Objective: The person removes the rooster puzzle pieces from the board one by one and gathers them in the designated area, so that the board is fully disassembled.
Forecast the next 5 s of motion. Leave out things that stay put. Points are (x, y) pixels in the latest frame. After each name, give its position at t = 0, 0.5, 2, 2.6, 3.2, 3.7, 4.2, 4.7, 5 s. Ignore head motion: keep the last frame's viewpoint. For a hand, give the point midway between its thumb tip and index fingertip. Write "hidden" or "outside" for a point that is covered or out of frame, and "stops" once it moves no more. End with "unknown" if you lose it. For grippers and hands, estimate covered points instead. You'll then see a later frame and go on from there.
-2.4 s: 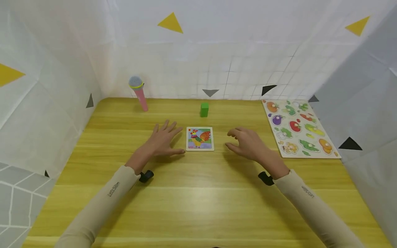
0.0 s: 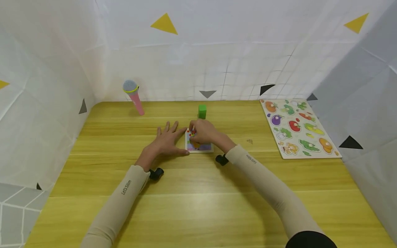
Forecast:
rooster head puzzle piece: (190, 133) (190, 133) (191, 132) (191, 131) (192, 131) (193, 130) (196, 128) (203, 129) (205, 130)
right hand: (194, 135) (194, 135) (193, 135) (194, 134) (194, 134) (193, 133) (197, 131) (203, 132) (205, 134)

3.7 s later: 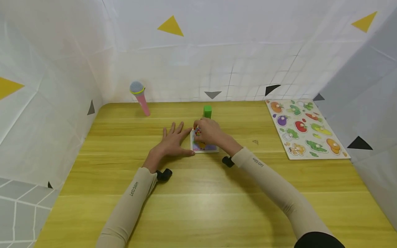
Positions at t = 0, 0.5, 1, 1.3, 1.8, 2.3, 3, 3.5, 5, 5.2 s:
rooster head puzzle piece: (198, 130) (202, 128) (208, 129) (210, 130) (218, 129) (223, 129) stops
right hand: (199, 133) (202, 131) (208, 133) (211, 134) (219, 133) (225, 132) (226, 133) (226, 132) (201, 136) (199, 137)

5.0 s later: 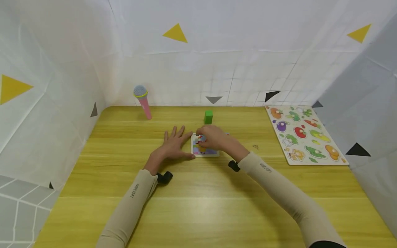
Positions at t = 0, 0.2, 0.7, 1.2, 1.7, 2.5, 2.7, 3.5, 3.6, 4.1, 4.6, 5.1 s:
blue and green rooster chest puzzle piece: (197, 144) (197, 144) (197, 144) (197, 143) (197, 143) (201, 140) (205, 140) (218, 140) (219, 141) (223, 141) (226, 142) (226, 143)
right hand: (202, 140) (200, 141) (202, 145) (200, 143) (200, 144) (203, 142) (207, 142) (220, 142) (221, 142) (225, 143) (229, 144) (228, 146)

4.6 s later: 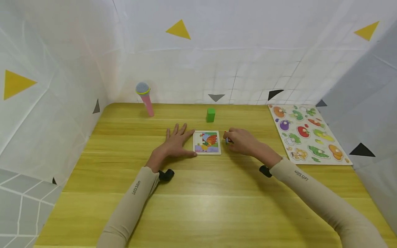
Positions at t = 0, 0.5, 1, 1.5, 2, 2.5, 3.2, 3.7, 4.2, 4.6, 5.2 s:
right hand: (231, 143) (230, 144) (229, 143) (222, 143) (212, 144) (206, 146) (200, 148) stops

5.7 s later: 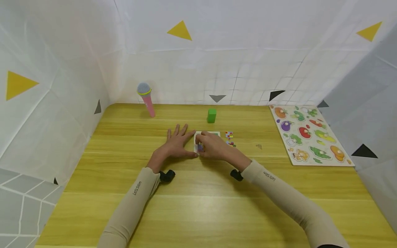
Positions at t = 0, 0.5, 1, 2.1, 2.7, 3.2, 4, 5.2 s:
purple corner puzzle piece: (200, 148) (202, 148) (210, 149) (228, 152) (229, 153) stops
right hand: (202, 149) (204, 150) (212, 150) (230, 154) (232, 155) (232, 155) (228, 151) (213, 142)

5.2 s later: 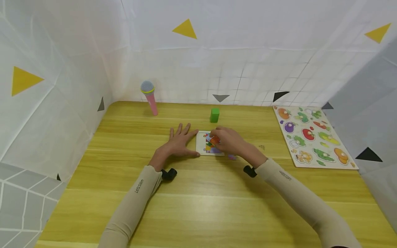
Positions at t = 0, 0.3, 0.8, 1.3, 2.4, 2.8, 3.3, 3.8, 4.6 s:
blue sky edge puzzle piece: (209, 136) (209, 136) (209, 136) (208, 137) (208, 136) (210, 135) (220, 132) (229, 131) (239, 134)
right hand: (216, 141) (213, 139) (210, 137) (209, 138) (209, 137) (211, 136) (221, 133) (230, 133) (240, 136)

